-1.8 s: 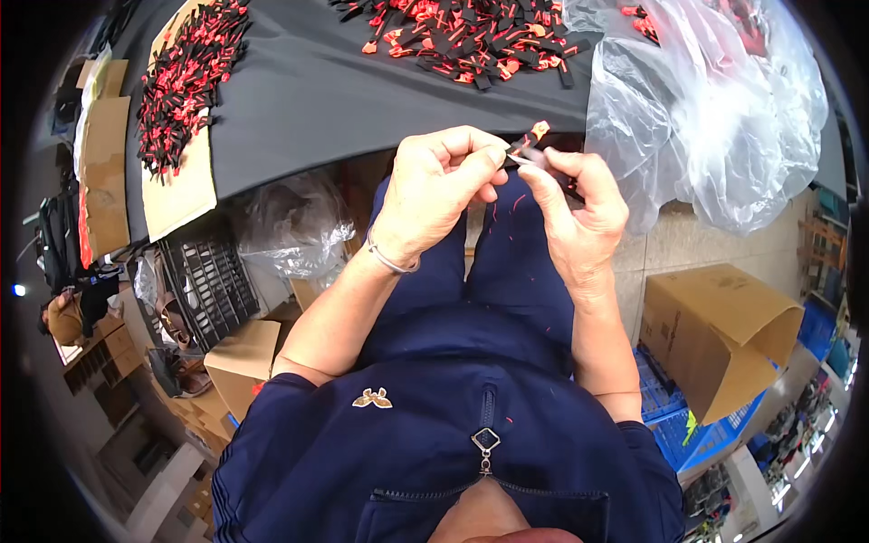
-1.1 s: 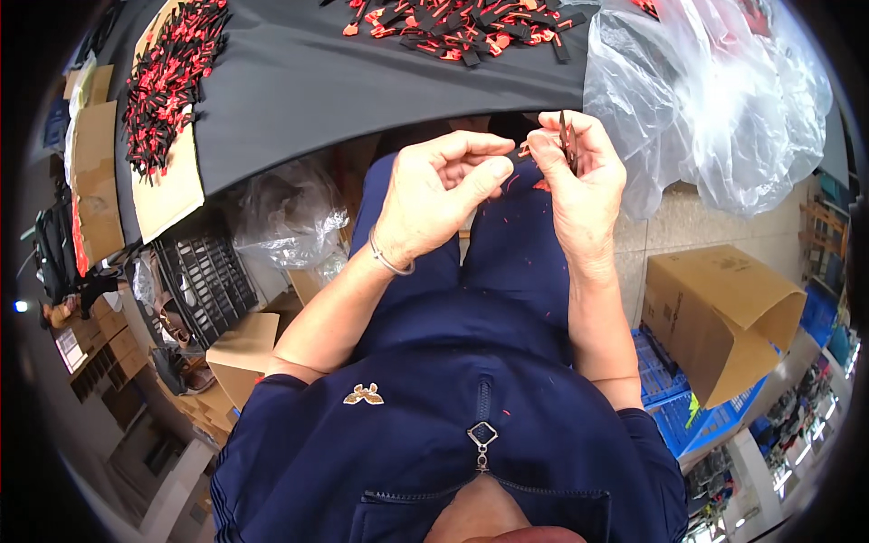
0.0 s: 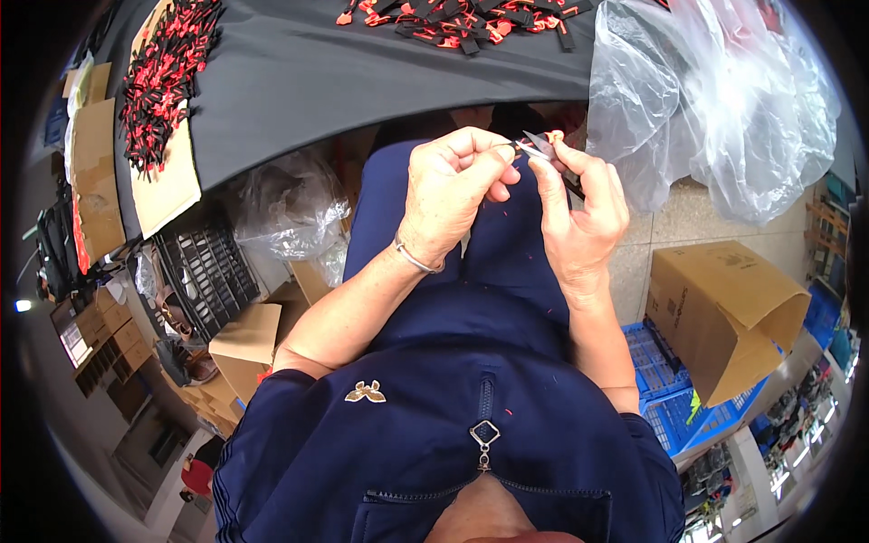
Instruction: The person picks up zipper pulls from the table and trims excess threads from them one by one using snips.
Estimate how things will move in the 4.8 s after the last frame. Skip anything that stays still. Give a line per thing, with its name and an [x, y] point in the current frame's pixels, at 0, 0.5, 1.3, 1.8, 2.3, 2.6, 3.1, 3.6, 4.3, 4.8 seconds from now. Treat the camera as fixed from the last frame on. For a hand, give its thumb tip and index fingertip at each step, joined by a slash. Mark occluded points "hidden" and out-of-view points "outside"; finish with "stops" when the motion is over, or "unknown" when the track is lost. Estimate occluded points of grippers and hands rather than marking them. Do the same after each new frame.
black thread snips: [557, 164] [572, 165] [567, 168] [568, 156] [575, 160] [568, 163] [564, 173] [564, 176] [562, 173] [566, 160]
black and red zipper pull: [530, 143] [529, 148] [531, 147] [527, 155] [533, 162] [532, 160] [517, 153] [524, 155] [522, 153] [201, 68]
left hand: [508, 148]/[513, 156] [519, 150]/[521, 152] [510, 149]/[516, 151] [508, 182]/[516, 166] [518, 192]/[518, 160] [516, 178]/[513, 159] [498, 165]/[501, 159] [498, 167]/[510, 161] [499, 162]/[511, 156] [202, 104]/[212, 74]
right hand: [540, 164]/[560, 147] [550, 164]/[564, 145] [545, 165]/[561, 155] [541, 148]/[541, 139] [534, 157]/[540, 154] [533, 156]/[546, 148] [539, 176]/[565, 152] [538, 178]/[560, 171] [539, 172]/[562, 167] [547, 158]/[560, 146]

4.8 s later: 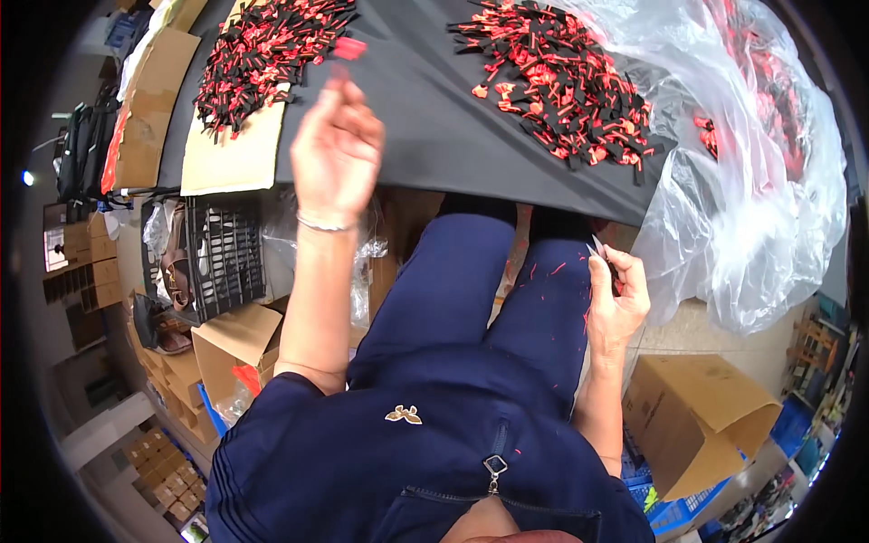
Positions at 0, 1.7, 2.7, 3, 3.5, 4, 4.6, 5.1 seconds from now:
black thread snips: [607, 265] [611, 276] [615, 273] [627, 266] [622, 262] [617, 252] [618, 246] [612, 226]
black and red zipper pull: hidden hidden hidden hidden hidden [507, 87] [488, 91] [523, 118]
clump of red thread scraps: hidden hidden [582, 299] [577, 300] [573, 298] [570, 293] [591, 271] [588, 266]
left hand: [330, 99]/[348, 76] [556, 246]/[570, 248] [561, 274]/[566, 261] [559, 268]/[562, 264] [346, 69]/[378, 50] [505, 94]/[501, 81] [465, 99]/[474, 99] [498, 128]/[507, 130]
right hand: [593, 260]/[605, 253] [591, 269]/[615, 262] [593, 264]/[601, 252] [607, 255]/[604, 245] [606, 249]/[601, 245] [599, 242]/[595, 239] [603, 229]/[611, 211] [589, 219]/[605, 197]

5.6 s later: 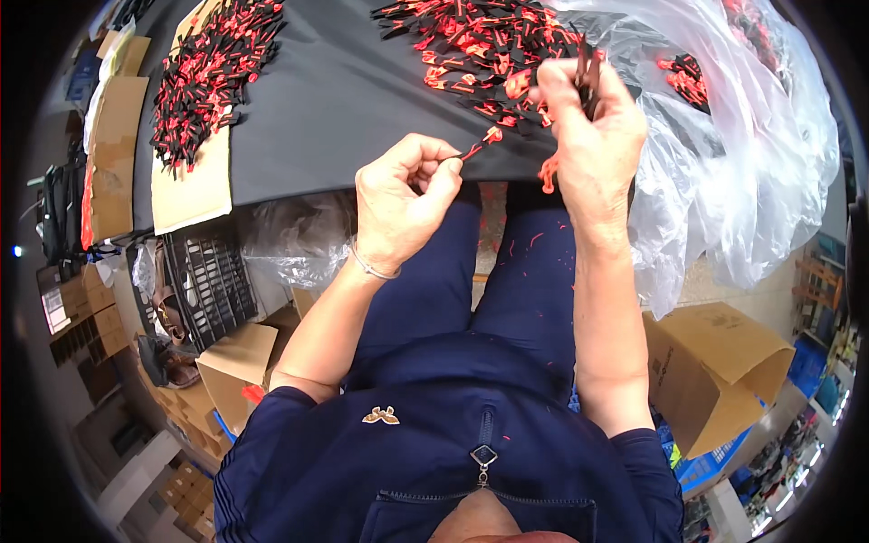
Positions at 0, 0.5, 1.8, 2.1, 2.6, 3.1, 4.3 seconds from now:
black thread snips: [587, 79] [556, 173] [559, 217] [569, 217] [591, 227] [588, 226] [578, 209]
black and red zipper pull: [477, 147] [495, 159] [532, 192] [536, 195] [547, 230] [536, 213] hidden
clump of red thread scraps: [549, 172] hidden hidden hidden [556, 264] [562, 258] hidden
left hand: [455, 159]/[453, 152] [469, 176]/[478, 171] [507, 201]/[514, 202] [511, 201]/[516, 203] [525, 239]/[529, 223] [514, 225]/[520, 227] [392, 78]/[393, 60]
right hand: [548, 70]/[544, 75] [540, 173]/[563, 145] [543, 218]/[562, 208] [552, 211]/[564, 205] [554, 222]/[563, 208] [564, 227]/[579, 209] [562, 208]/[570, 195]

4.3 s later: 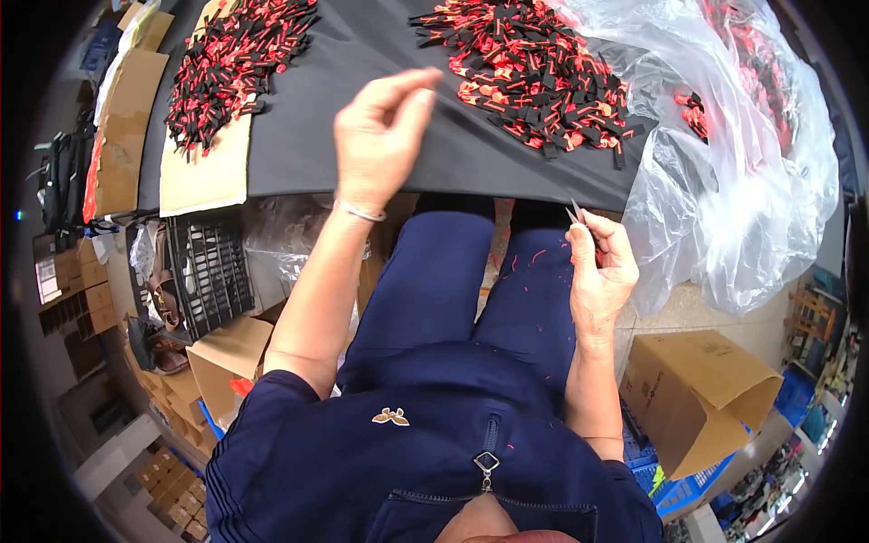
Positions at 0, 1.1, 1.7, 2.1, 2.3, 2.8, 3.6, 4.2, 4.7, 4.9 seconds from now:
black thread snips: [587, 231] [590, 222] [586, 237] [586, 250] [585, 254] [586, 255] [600, 263] [590, 269] [582, 265] [588, 256]
black and red zipper pull: hidden [554, 214] [556, 228] [558, 223] [559, 225] [561, 229] [561, 270] [548, 239] [555, 243] [539, 231]
clump of red thread scraps: hidden [554, 270] [565, 274] hidden hidden hidden [559, 297] hidden hidden hidden
left hand: [423, 88]/[425, 71] [516, 214]/[528, 219] [540, 238]/[542, 230] [544, 236]/[549, 232] [544, 236]/[550, 233] [547, 242]/[554, 237] [552, 286]/[561, 261] [531, 239]/[538, 238] [536, 244]/[545, 243] [516, 225]/[521, 221]
right hand: [571, 228]/[580, 217] [565, 222]/[559, 223] [564, 234]/[565, 226] [571, 250]/[597, 241] [570, 253]/[595, 243] [568, 251]/[592, 245] [574, 250]/[573, 270] [574, 263]/[590, 255] [565, 263]/[581, 261] [566, 256]/[581, 251]

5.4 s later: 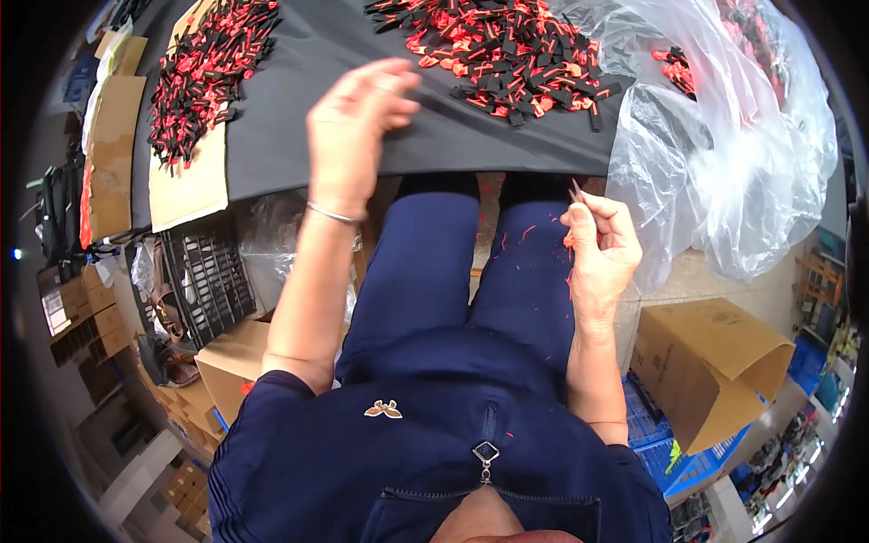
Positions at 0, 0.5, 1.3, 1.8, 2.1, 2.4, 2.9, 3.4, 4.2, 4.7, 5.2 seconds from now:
black thread snips: [580, 201] [577, 191] [549, 217] [576, 221] [568, 219] [562, 221] [560, 225] [569, 229] [569, 230] [572, 234] [576, 223]
black and red zipper pull: hidden [441, 84] [533, 188] [531, 199] [531, 199] [530, 201] [532, 213] [534, 210] [534, 214] [536, 213] [540, 220]
left hand: [376, 77]/[387, 64] [424, 74]/[424, 76] [498, 200]/[508, 203] [498, 203]/[509, 208] [501, 202]/[510, 211] [498, 202]/[509, 208] [513, 209]/[518, 218] [513, 208]/[521, 215] [516, 211]/[523, 217] [513, 214]/[522, 220] [518, 219]/[527, 224]
right hand: [569, 208]/[581, 199] [566, 199]/[575, 189] [531, 216]/[557, 204] [547, 219]/[573, 210] [544, 221]/[571, 207] [540, 221]/[566, 207] [542, 237]/[551, 221] [550, 229]/[565, 221] stops

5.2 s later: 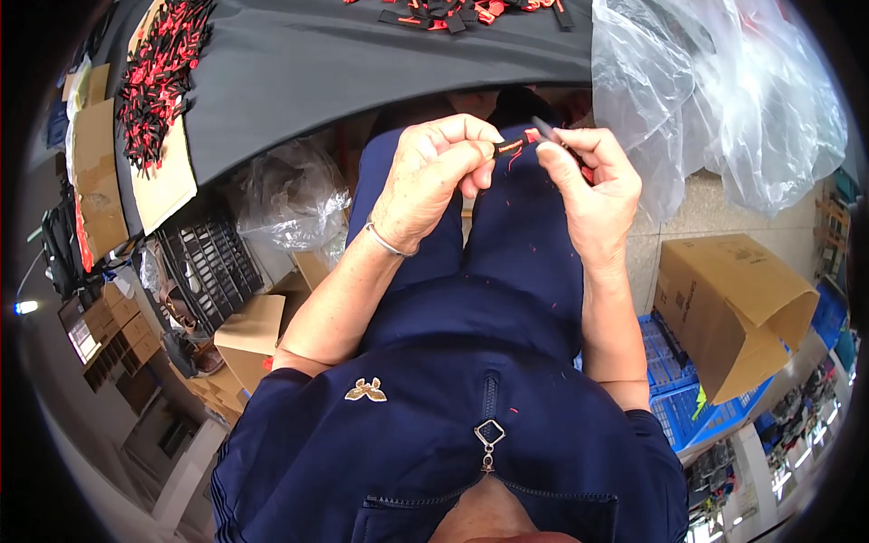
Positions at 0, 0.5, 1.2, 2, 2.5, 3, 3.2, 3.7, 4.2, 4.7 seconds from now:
black thread snips: [559, 144] [557, 171] [547, 180] [558, 168] [551, 172] [549, 147] [550, 133] [548, 115] [549, 118] [539, 140]
black and red zipper pull: [513, 144] [515, 170] [504, 153] [513, 147] [518, 152] [506, 139] [429, 99] hidden hidden hidden
black and red zipper pull: hidden hidden hidden hidden hidden hidden hidden hidden [404, 42] [475, 103]
clump of red thread scraps: hidden hidden hidden [544, 200] hidden hidden hidden [551, 166] [555, 172] hidden
left hand: [487, 146]/[499, 150] [489, 189]/[496, 174] [481, 169]/[488, 159] [495, 164]/[503, 156] [494, 170]/[500, 165] [481, 153]/[489, 150] [383, 119]/[395, 107] [375, 30]/[374, 9] [378, 54]/[372, 50] [447, 121]/[437, 125]
right hand: [532, 155]/[546, 142] [519, 158]/[533, 126] [523, 184]/[553, 166] [543, 179]/[557, 157] [529, 174]/[555, 163] [531, 155]/[549, 145] [541, 143]/[555, 131] [542, 126]/[554, 113] [544, 128]/[555, 117] [511, 143]/[534, 127]

